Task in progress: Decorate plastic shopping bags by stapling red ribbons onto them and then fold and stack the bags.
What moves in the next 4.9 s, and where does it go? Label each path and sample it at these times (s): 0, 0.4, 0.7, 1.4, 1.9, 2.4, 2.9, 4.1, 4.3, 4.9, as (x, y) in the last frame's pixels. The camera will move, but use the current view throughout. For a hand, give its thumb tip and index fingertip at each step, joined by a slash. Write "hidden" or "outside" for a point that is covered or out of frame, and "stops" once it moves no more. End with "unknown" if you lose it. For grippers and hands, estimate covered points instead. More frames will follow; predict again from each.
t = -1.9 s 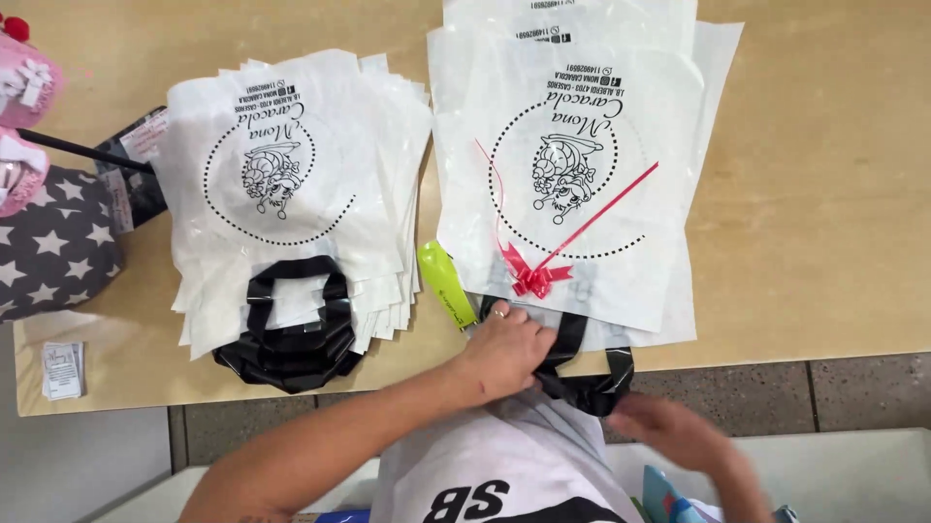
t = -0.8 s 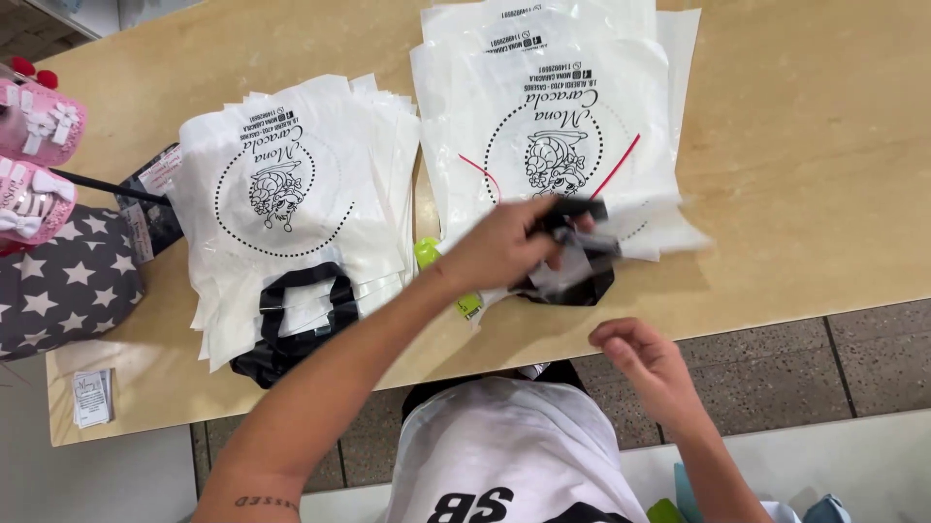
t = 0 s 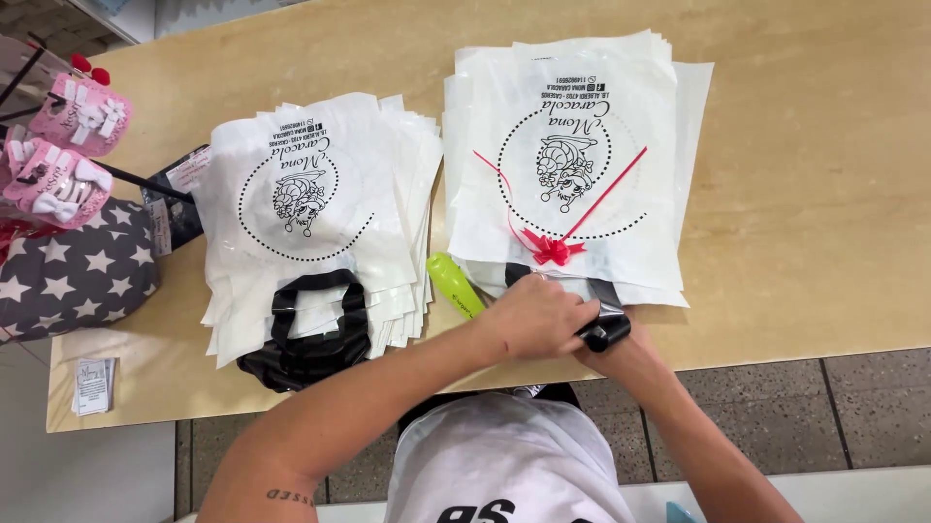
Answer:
white shopping bag with red bow: (567, 167) (568, 169) (568, 166) (582, 210) stops
red ribbon bow: hidden hidden hidden hidden hidden hidden hidden outside (161, 372) (237, 326)
left hand: (580, 341)/(581, 318) (559, 340)/(557, 313) (570, 313)/(569, 302) (613, 412)/(610, 384) (349, 302)/(338, 272) (283, 378)/(293, 359) (24, 334)/(19, 324) outside (84, 381)/(76, 379) (191, 337)/(234, 312)
right hand: (560, 332)/(573, 308) (575, 346)/(585, 325) (618, 357)/(629, 352) (665, 294)/(676, 261) (583, 292)/(617, 258) (370, 329)/(385, 302) (281, 350)/(293, 339) (191, 378)/(201, 361) (216, 357)/(220, 338) (257, 328)/(249, 319)

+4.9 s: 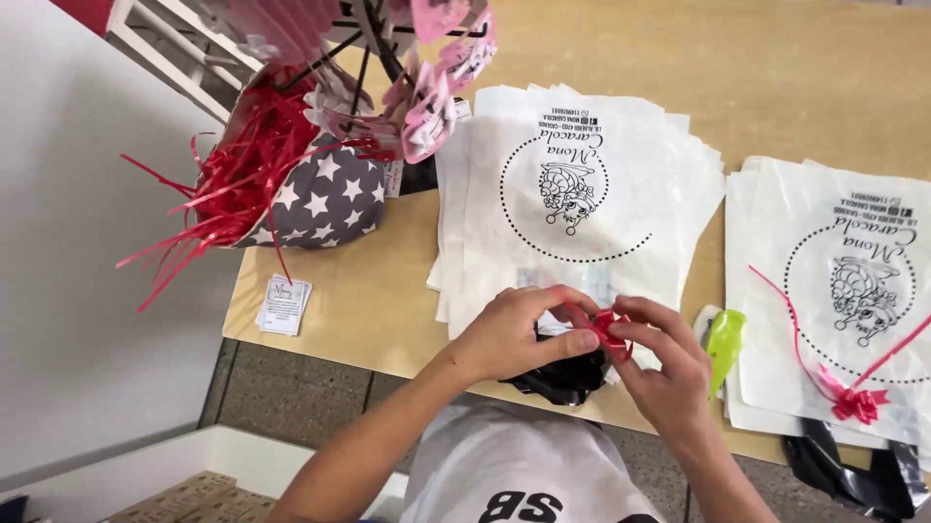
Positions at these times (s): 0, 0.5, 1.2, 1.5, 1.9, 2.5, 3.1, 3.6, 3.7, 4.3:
lime green stapler: (722, 349) (722, 349) (722, 349) (722, 349) (722, 349) (720, 347) (738, 360) (613, 356) (608, 351) (606, 348)
red ribbon bow: (608, 333) (615, 289) (581, 290) (583, 285) (580, 269) (553, 245) (544, 248) stops
left hand: (596, 338)/(598, 314) (582, 293)/(584, 286) (560, 288)/(569, 267) (571, 279)/(577, 277) (568, 266)/(567, 266) (541, 243)/(532, 248) (566, 313)/(581, 296) (557, 290)/(564, 290) (557, 294)/(564, 288) (551, 302)/(568, 295)
right hand: (606, 336)/(613, 327) (609, 290)/(611, 288) (574, 305)/(566, 308) (588, 302)/(586, 298) (620, 303)/(595, 299) (690, 335)/(734, 329) (726, 368)/(744, 372) (604, 366)/(632, 363) (600, 362)/(624, 359) (602, 360)/(621, 357)

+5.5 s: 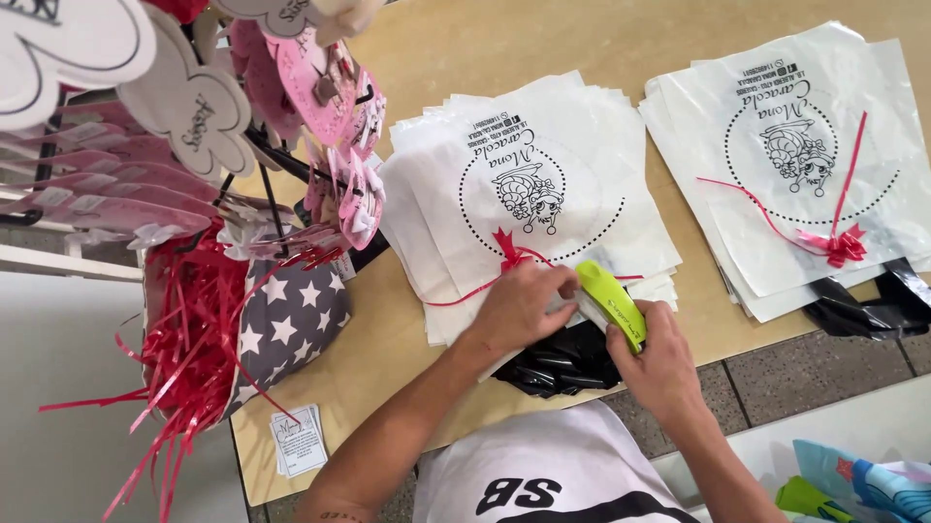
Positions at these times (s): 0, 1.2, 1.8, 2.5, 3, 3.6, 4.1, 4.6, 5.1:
lime green stapler: (611, 304) (595, 295) (590, 293) (593, 290) (582, 293) stops
red ribbon bow: (511, 256) (560, 246) (560, 247) (562, 260) (562, 270) (559, 271) (559, 265) stops
left hand: (573, 310)/(575, 290) (565, 256)/(576, 225) (559, 278)/(567, 252) (562, 271)/(570, 252) (564, 277)/(570, 264) (577, 288)/(568, 266) (568, 275)/(565, 265) (573, 271)/(569, 261) (565, 271)/(563, 265)
right hand: (614, 332)/(630, 309) (572, 305)/(599, 270) (565, 310)/(593, 258) (582, 299)/(596, 270) (574, 302)/(586, 277) stops

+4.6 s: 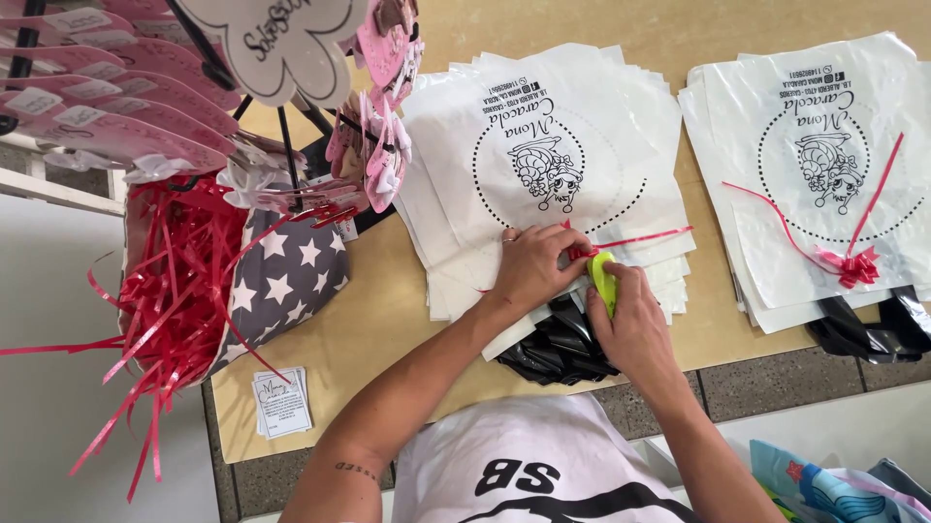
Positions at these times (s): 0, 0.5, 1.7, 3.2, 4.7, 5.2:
lime green stapler: (602, 282) (602, 280) (584, 280) (580, 282) (744, 256) (727, 264)
white shopping bag with black handles: (548, 180) (548, 180) (544, 185) (543, 188) (527, 199) (531, 186)
red ribbon bow: (577, 251) (581, 252) (567, 256) (564, 249) (562, 272) (648, 195)
left hand: (589, 260)/(586, 249) (581, 259)/(580, 252) (565, 258)/(565, 251) (562, 259)/(559, 257) (540, 301)/(544, 288) (603, 223)/(607, 209)
right hand: (589, 291)/(607, 271) (590, 291)/(605, 269) (573, 291)/(587, 269) (571, 294)/(583, 272) (734, 261)/(756, 233) (757, 296)/(797, 268)

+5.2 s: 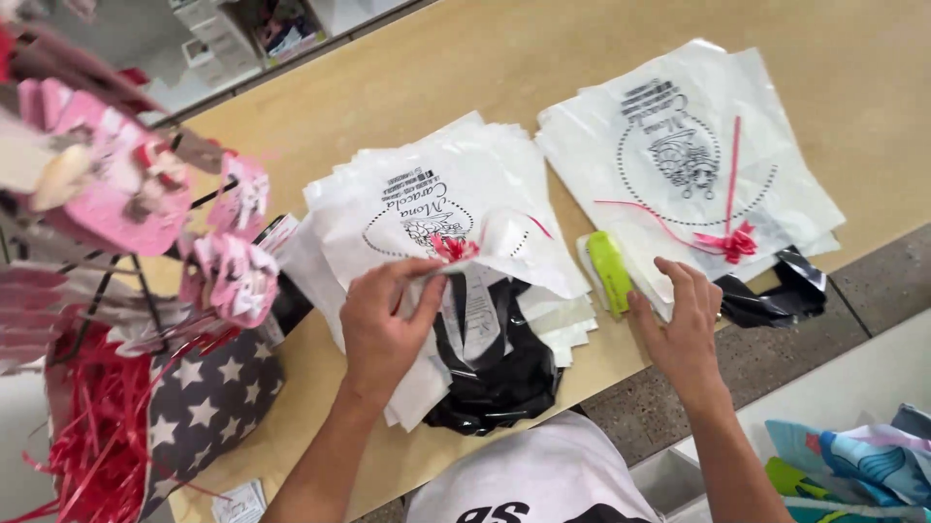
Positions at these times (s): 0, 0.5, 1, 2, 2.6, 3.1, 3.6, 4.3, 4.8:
white shopping bag with black handles: (451, 240) (630, 222) (706, 233) (668, 142) (625, 171) stops
red ribbon bow: (454, 250) (602, 252) (744, 253) (717, 206) stops
white shopping bag with black handles: hidden (416, 264) (416, 264) (429, 262) (415, 271) (399, 289) (401, 283) (396, 285) (347, 338)
left hand: (440, 279)/(433, 268) (678, 105)/(684, 92) (814, 296)/(819, 273) (532, 311)/(527, 304) (452, 381)/(448, 370) (461, 383)/(466, 369) (175, 467)/(191, 455) outside/(19, 453) outside
right hand: (631, 297)/(656, 262) (711, 331)/(714, 302) (758, 240)/(755, 215) (791, 161)/(813, 129) (632, 268)/(640, 259) (500, 375)/(490, 335) (490, 345)/(483, 340) (495, 366)/(483, 332) (433, 416)/(420, 400)

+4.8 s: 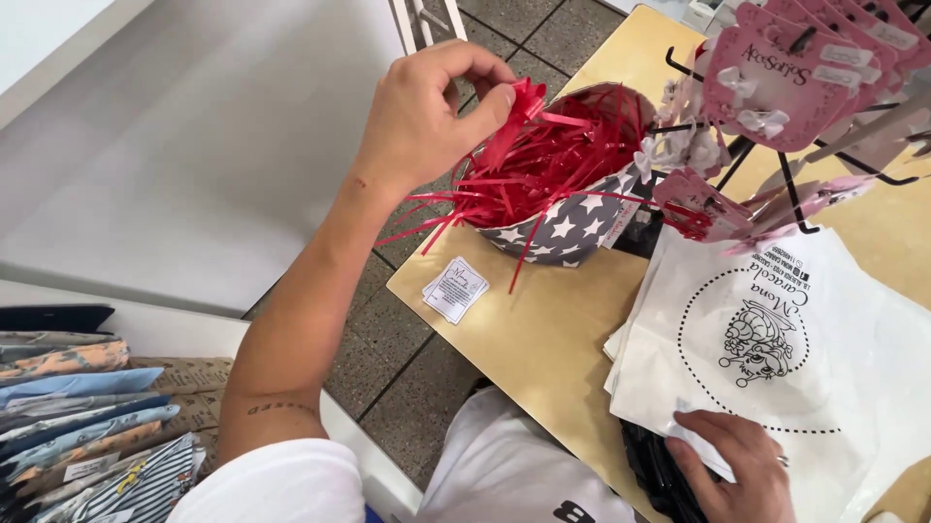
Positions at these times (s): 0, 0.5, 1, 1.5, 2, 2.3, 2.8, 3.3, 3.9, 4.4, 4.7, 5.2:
lime green stapler: outside outside outside outside outside outside outside outside outside outside outside (774, 507)
white shopping bag with black handles: (756, 346) (772, 342) (770, 343) (787, 367) (797, 371) (826, 377) (830, 380) (819, 383) (817, 384) (820, 386) (830, 385) (844, 386)
red ribbon bow: (519, 110) (698, 437) (863, 514) outside outside outside (758, 433) (779, 422) stops
left hand: (506, 94)/(506, 97) (687, 444)/(699, 438) (657, 432)/(684, 400) (662, 422)/(676, 419) (711, 316)/(699, 271) (745, 335)/(762, 285) (738, 458)/(756, 435) (725, 456)/(726, 449) (708, 475)/(720, 456) (722, 461)/(717, 456) (739, 468)/(732, 460) (786, 441)/(780, 432)
right hand: (674, 444)/(678, 422) (711, 455)/(688, 418) outside/(881, 519) outside outside outside (810, 512)/(849, 491) outside outside outside outside (766, 520)/outside

